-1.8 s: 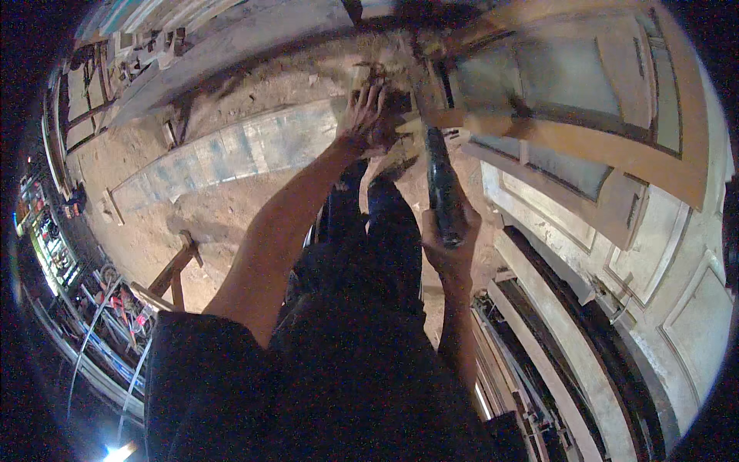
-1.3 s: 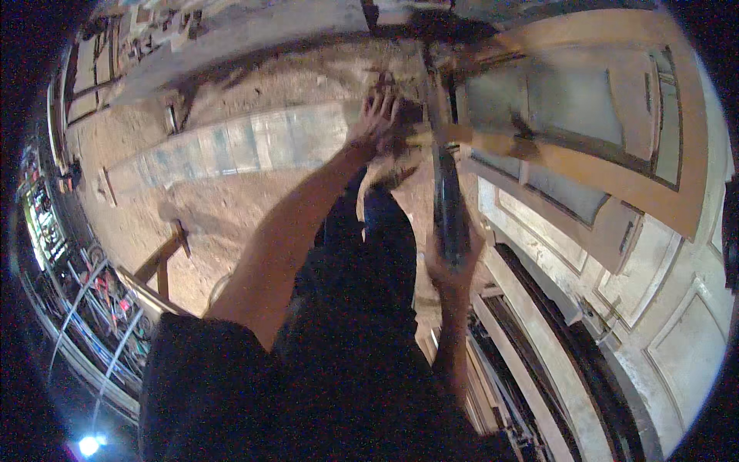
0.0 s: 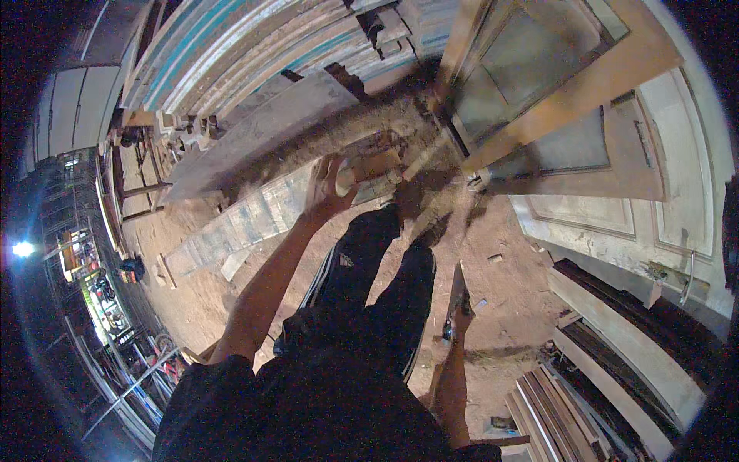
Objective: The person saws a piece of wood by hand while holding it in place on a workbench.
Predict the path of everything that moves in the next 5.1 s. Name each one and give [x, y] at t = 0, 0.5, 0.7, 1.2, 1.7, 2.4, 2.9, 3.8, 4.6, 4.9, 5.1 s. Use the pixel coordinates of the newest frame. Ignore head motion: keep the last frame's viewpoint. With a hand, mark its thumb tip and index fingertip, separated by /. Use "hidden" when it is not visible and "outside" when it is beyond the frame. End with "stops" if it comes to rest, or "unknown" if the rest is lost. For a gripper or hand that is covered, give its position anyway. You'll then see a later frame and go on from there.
hand saw with dark handle: [457, 298] [460, 312] [453, 307] [469, 337] [473, 333] [486, 324] [483, 327] [483, 311] [460, 380] [408, 397] [368, 368]
short wooden stick: [372, 165] [333, 171] [245, 209] [259, 218] [259, 218] hidden hidden hidden hidden hidden hidden
small wooden block: [494, 256] [494, 256] [494, 256] [494, 256] [494, 256] [494, 256] [489, 261] [472, 270] [531, 333] [493, 387] [483, 389]
left hand: [357, 184]/[339, 152] [323, 198]/[315, 188] [252, 221]/[244, 223] [281, 249]/[262, 247] [414, 318]/[412, 309] [465, 285]/[467, 276] [472, 267]/[477, 256] [457, 272]/[453, 264] [520, 328]/[525, 326] [486, 371]/[490, 369] [475, 374]/[480, 372]
right hand: [460, 303]/[458, 303] [465, 310]/[465, 312] [453, 307]/[455, 299] [464, 342]/[468, 340] [465, 347]/[467, 345] [472, 340]/[483, 333] [472, 349]/[479, 343] [470, 317]/[481, 313] [457, 379]/[459, 376] [407, 394]/[404, 392] [375, 369]/[372, 363]

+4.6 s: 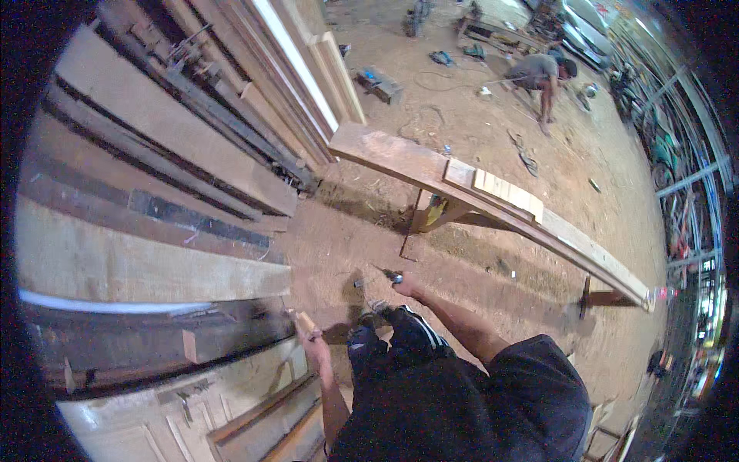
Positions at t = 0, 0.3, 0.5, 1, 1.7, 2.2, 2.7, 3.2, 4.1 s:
hand saw with dark handle: [391, 276] [448, 295] [464, 341] [448, 358] [479, 309] [485, 303] [478, 315] [475, 316] [466, 334]
small wooden block: [305, 323] [353, 300] [364, 302] [404, 261] [463, 204] [473, 176] [473, 166] [479, 162] [485, 159]
left hand: [314, 330]/[310, 326] [356, 308]/[352, 303] [368, 309]/[364, 299] [400, 271]/[395, 260] [446, 214]/[440, 212] [455, 188]/[447, 187] [456, 181]/[451, 177] [463, 185]/[453, 167] [458, 183]/[455, 174]
right hand: [393, 284]/[392, 278] [445, 307]/[449, 300] [459, 340]/[459, 342] [457, 361]/[456, 363] [488, 308]/[484, 310] [492, 308]/[489, 312] [482, 313]/[476, 321] [480, 313]/[475, 323] [467, 328]/[463, 334]

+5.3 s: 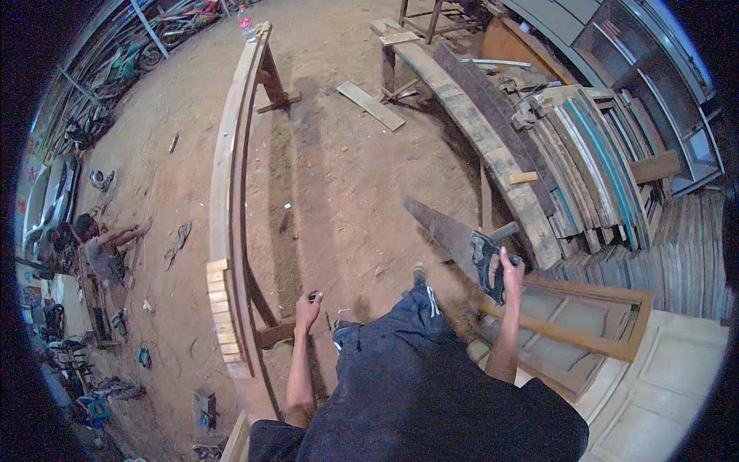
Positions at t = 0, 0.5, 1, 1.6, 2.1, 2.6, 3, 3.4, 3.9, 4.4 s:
hand saw with dark handle: [462, 243] [512, 176] [505, 171] [487, 130] [470, 127] [461, 139] [463, 141] [465, 136] hidden hidden
left hand: [320, 294]/[315, 290] [351, 332]/[349, 337] [384, 294]/[377, 296] [378, 224]/[372, 228] [364, 193]/[360, 197] [366, 207]/[363, 213] [377, 199]/[375, 206] [376, 215]/[376, 222] [358, 204]/[362, 213] [381, 239]/[384, 246]
right hand: [502, 247]/[497, 260] [555, 199]/[541, 202] [542, 197]/[529, 199] [528, 150]/[519, 155] [504, 143]/[499, 149] [494, 168]/[502, 182] [496, 174]/[508, 179] [498, 161]/[502, 168] [441, 111]/[444, 116] [416, 112]/[413, 107]

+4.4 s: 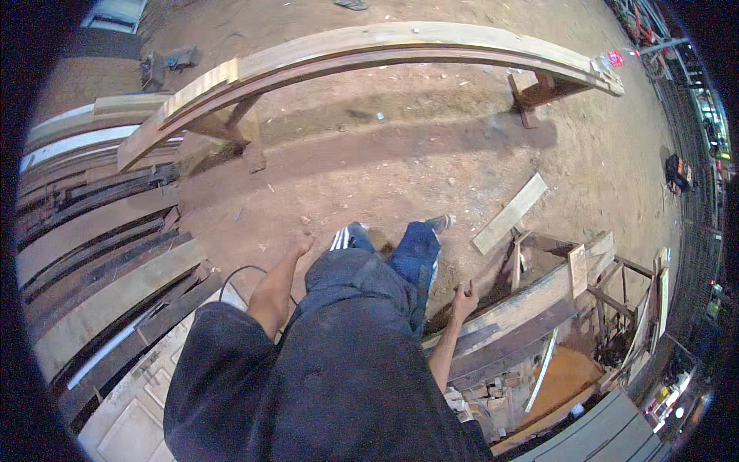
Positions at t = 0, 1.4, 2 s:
thin pale wooden board: [510, 214] [520, 220] [524, 222]
left hand: [311, 235]/[308, 236] [454, 226]/[452, 222] [456, 221]/[453, 217]
right hand: [461, 284]/[472, 279] [479, 245]/[497, 257] [488, 253]/[495, 256]

